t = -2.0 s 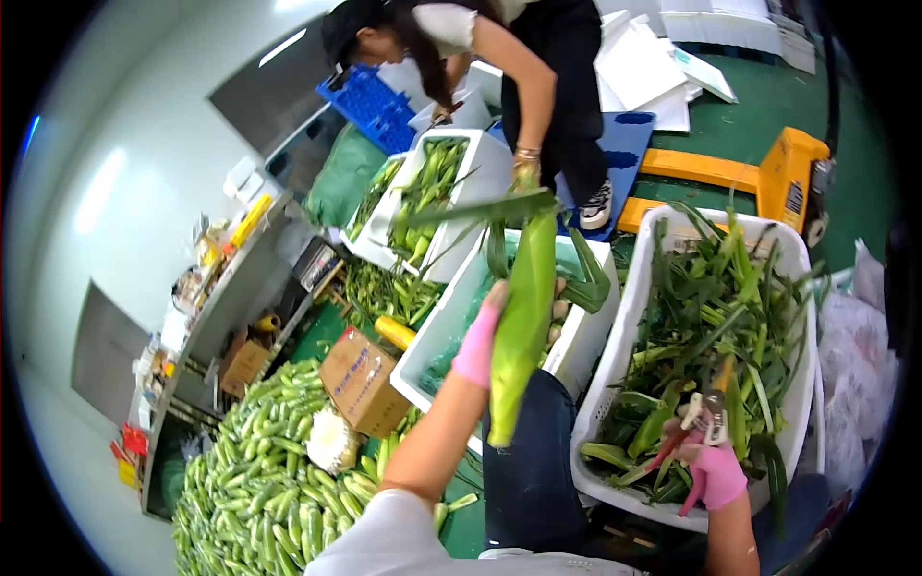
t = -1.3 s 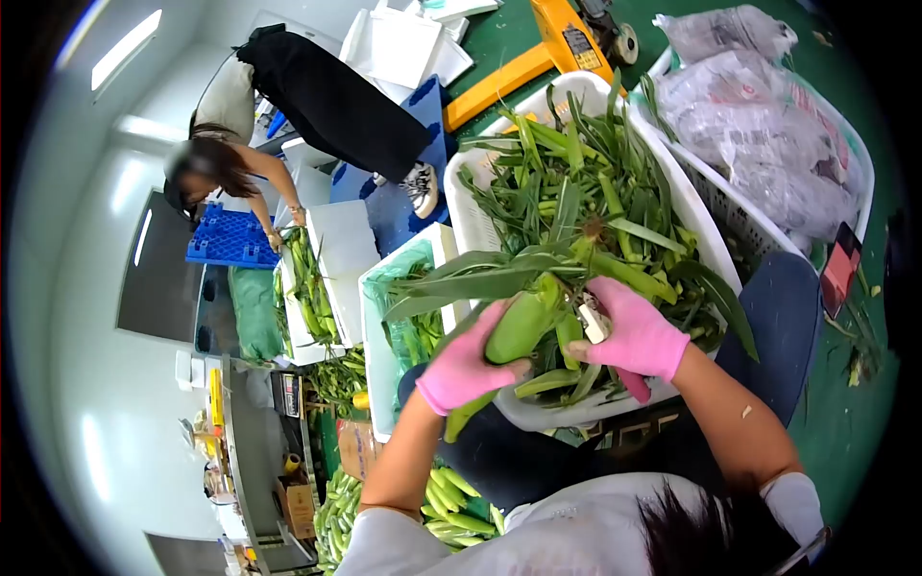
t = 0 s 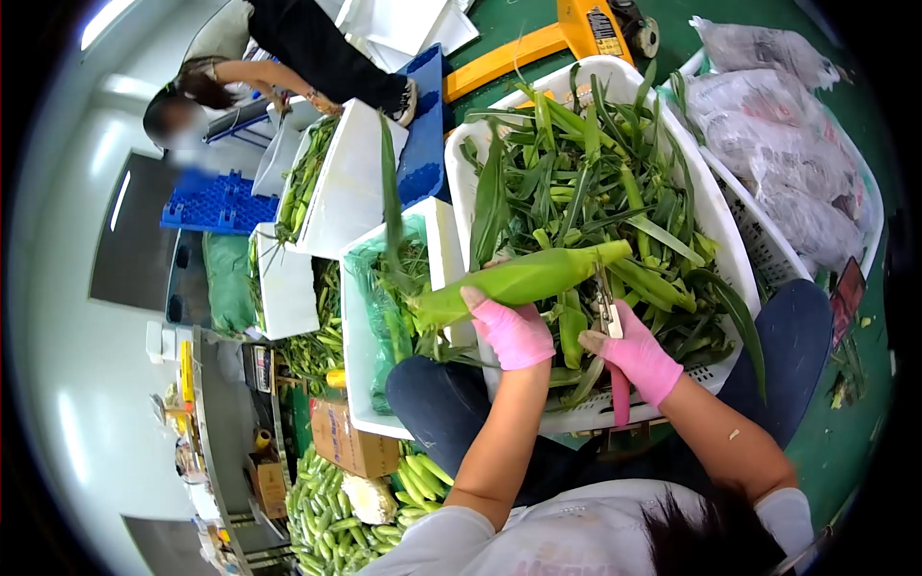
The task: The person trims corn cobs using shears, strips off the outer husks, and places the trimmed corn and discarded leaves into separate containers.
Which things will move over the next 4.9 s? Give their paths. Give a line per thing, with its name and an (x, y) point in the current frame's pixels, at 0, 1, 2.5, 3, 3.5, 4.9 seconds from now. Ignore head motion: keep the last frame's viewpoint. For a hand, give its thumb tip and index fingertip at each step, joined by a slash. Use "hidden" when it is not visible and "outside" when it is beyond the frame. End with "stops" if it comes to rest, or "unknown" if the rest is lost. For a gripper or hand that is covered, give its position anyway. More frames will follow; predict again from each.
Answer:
red-handled pruning shears: (609, 323) (574, 398) (595, 373) (590, 355) (545, 324) (553, 345)
green corn cob: (519, 281) (492, 347) (528, 364) (478, 414) (407, 443) hidden
left hand: (459, 290)/(484, 264) (454, 309)/(481, 285) (510, 359)/(545, 331) (449, 410)/(496, 370) (368, 429)/(391, 394) (346, 293)/(375, 292)
right hand: (579, 338)/(585, 319) (596, 411)/(564, 405) (587, 407)/(571, 389) (579, 377)/(571, 365) (528, 327)/(531, 302) (553, 365)/(544, 340)

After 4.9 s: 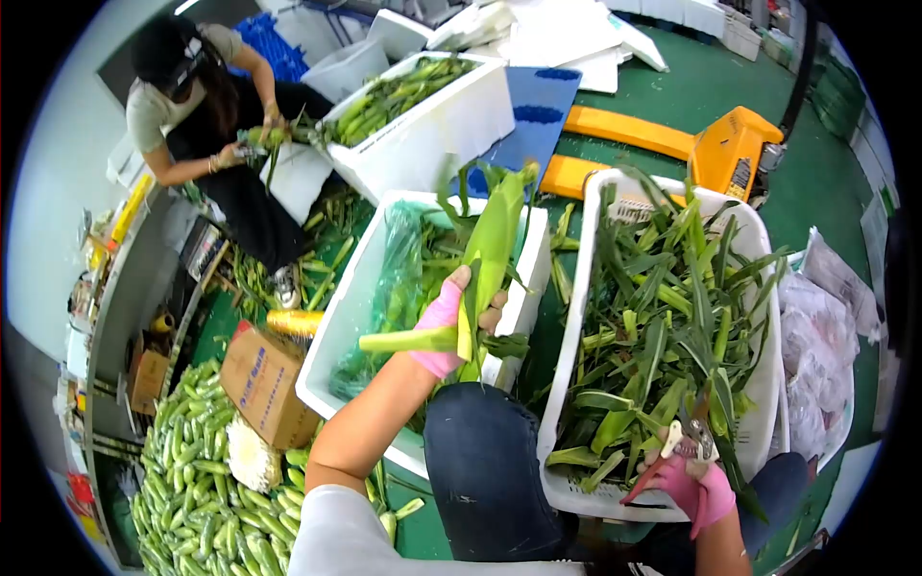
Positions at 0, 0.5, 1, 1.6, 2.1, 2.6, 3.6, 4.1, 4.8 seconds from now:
red-handled pruning shears: (689, 446) (751, 432) (746, 443) (757, 461) (763, 445) (728, 437) (759, 423) (705, 472) (752, 428)
green corn cob: (490, 252) (713, 404) (708, 418) (710, 395) (730, 376) (723, 378) (660, 447) (675, 450) (653, 408)
left hand: (464, 265)/(497, 287) (722, 417)/(712, 413) (678, 480)/(701, 390) (705, 443)/(705, 375) (735, 407)/(729, 362) (717, 372)/(714, 343) (670, 434)/(669, 409) (672, 485)/(677, 429) (664, 449)/(660, 395)
right hand: (695, 465)/(666, 435) (731, 454)/(755, 398) (735, 474)/(744, 413) (742, 490)/(737, 464) (748, 468)/(744, 454) (725, 446)/(731, 409) (772, 416)/(759, 411) (689, 490)/(687, 461) (744, 437)/(749, 420)

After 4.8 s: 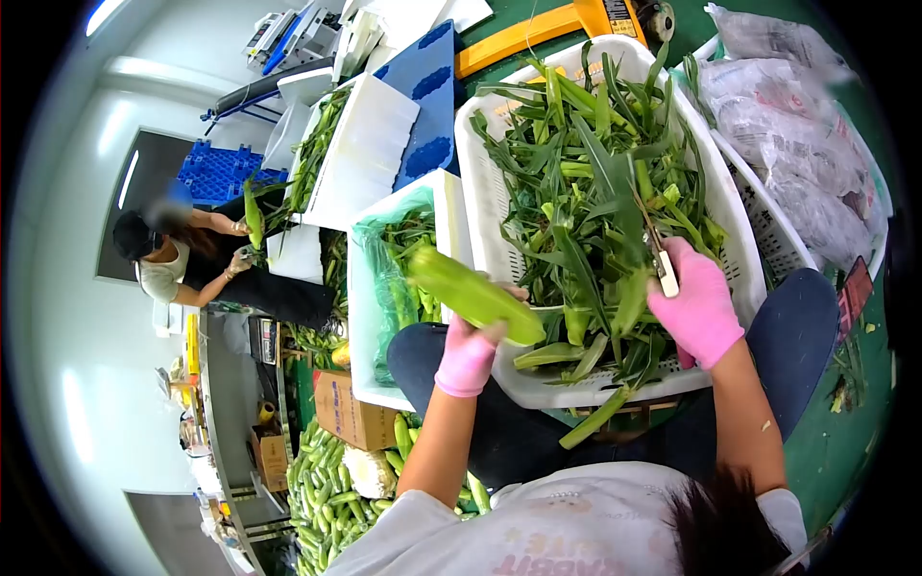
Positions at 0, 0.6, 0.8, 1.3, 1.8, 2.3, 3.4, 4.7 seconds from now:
red-handled pruning shears: (661, 266) (598, 381) (653, 291) (648, 290) (706, 281) (680, 285) (681, 283) (632, 303)
green corn cob: (475, 295) (614, 268) (633, 271) (707, 311) (718, 263) (642, 271) (643, 274) (611, 267)
left hand: (501, 327)/(497, 279) (556, 298)/(555, 240) (557, 284)/(555, 229) (577, 314)/(585, 264) (635, 299)/(606, 257) (581, 274)/(582, 270) (558, 259)/(601, 267) (533, 263)/(560, 269)
right hand: (648, 282)/(658, 258) (597, 366)/(587, 370) (640, 309)/(641, 286) (650, 313)/(647, 279) (667, 287)/(662, 270) (643, 298)/(635, 286) (649, 296)/(647, 260) (613, 335)/(624, 275)

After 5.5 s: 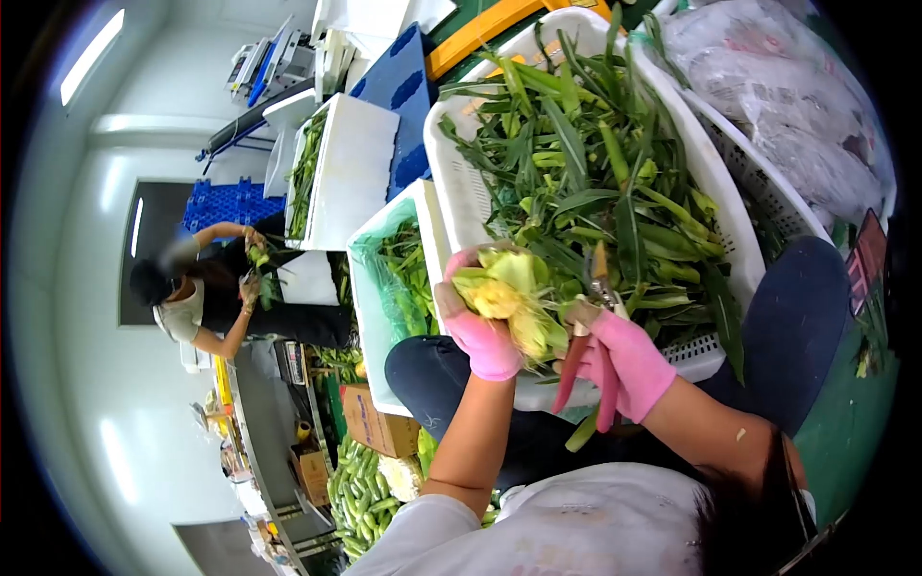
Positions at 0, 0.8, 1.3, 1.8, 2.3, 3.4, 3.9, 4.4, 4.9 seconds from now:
red-handled pruning shears: (598, 310) (614, 281) (628, 216) (556, 387) hidden (547, 288) (585, 303) (604, 300) (575, 369)
green corn cob: (504, 295) (686, 247) (320, 380) (428, 488) (393, 473) hidden hidden hidden hidden
green corn cob: hidden hidden hidden hidden hidden (328, 322) (489, 283) (500, 308) (481, 363)
left hand: (427, 287)/(488, 248) (549, 324)/(579, 262) (326, 357)/(352, 320) (438, 485)/(447, 482) (389, 406)/(373, 404) (317, 343)/(345, 317) (514, 273)/(471, 222) (528, 335)/(520, 261) (476, 389)/(519, 351)
right hand: (580, 301)/(566, 317) (581, 314)/(588, 255) (613, 224)/(631, 193) (563, 408)/(540, 375) (629, 254)/(626, 202) (575, 238)/(544, 268) (574, 335)/(591, 253) (592, 346)/(592, 265) (571, 413)/(558, 368)

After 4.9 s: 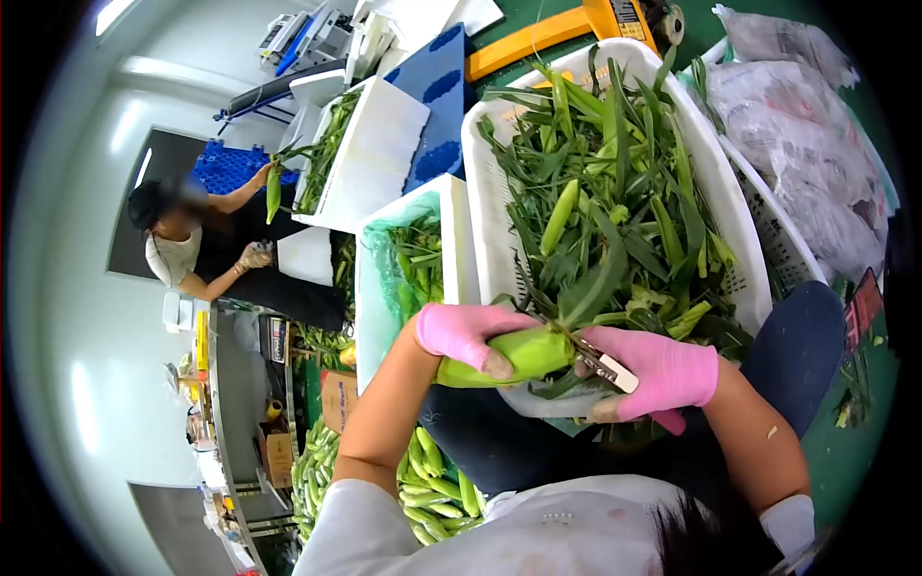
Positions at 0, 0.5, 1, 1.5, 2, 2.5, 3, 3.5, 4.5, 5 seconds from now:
red-handled pruning shears: (608, 369) (591, 348) (593, 315) (615, 297) (622, 286) (616, 280) (622, 271) (641, 350) (577, 333) (615, 313)
green corn cob: (511, 356) (468, 244) (510, 272) (483, 272) (529, 253) (534, 240) (551, 212) (434, 297) (373, 426) hidden
left hand: (509, 379)/(546, 350) (439, 229)/(424, 213) (456, 279)/(475, 261) (464, 265)/(453, 257) (487, 262)/(495, 251) (478, 242)/(489, 231) (485, 205)/(510, 187) (467, 262)/(488, 243) (354, 429)/(370, 412) (367, 344)/(369, 340)
right hand: (601, 410)/(589, 368) (568, 371)/(570, 348) (569, 347)/(592, 285) (606, 326)/(601, 288) (599, 305)/(601, 247) (602, 309)/(605, 256) (623, 294)/(618, 278) (653, 403)/(631, 414) (585, 329)/(566, 342) (623, 278)/(614, 290)

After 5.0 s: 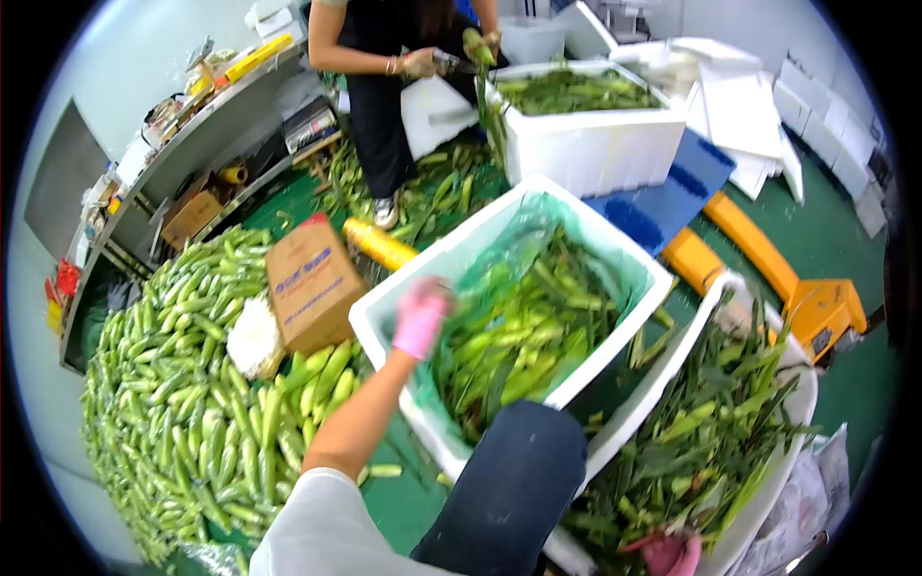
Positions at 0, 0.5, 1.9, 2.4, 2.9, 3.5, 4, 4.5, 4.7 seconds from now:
red-handled pruning shears: (666, 541) hidden (736, 575) (746, 568) (725, 552) (725, 544) (712, 558) (723, 556) (725, 572)
green corn cob: hidden hidden (750, 565) (778, 524) (767, 481) (746, 499) (727, 511) (731, 512) (727, 497)

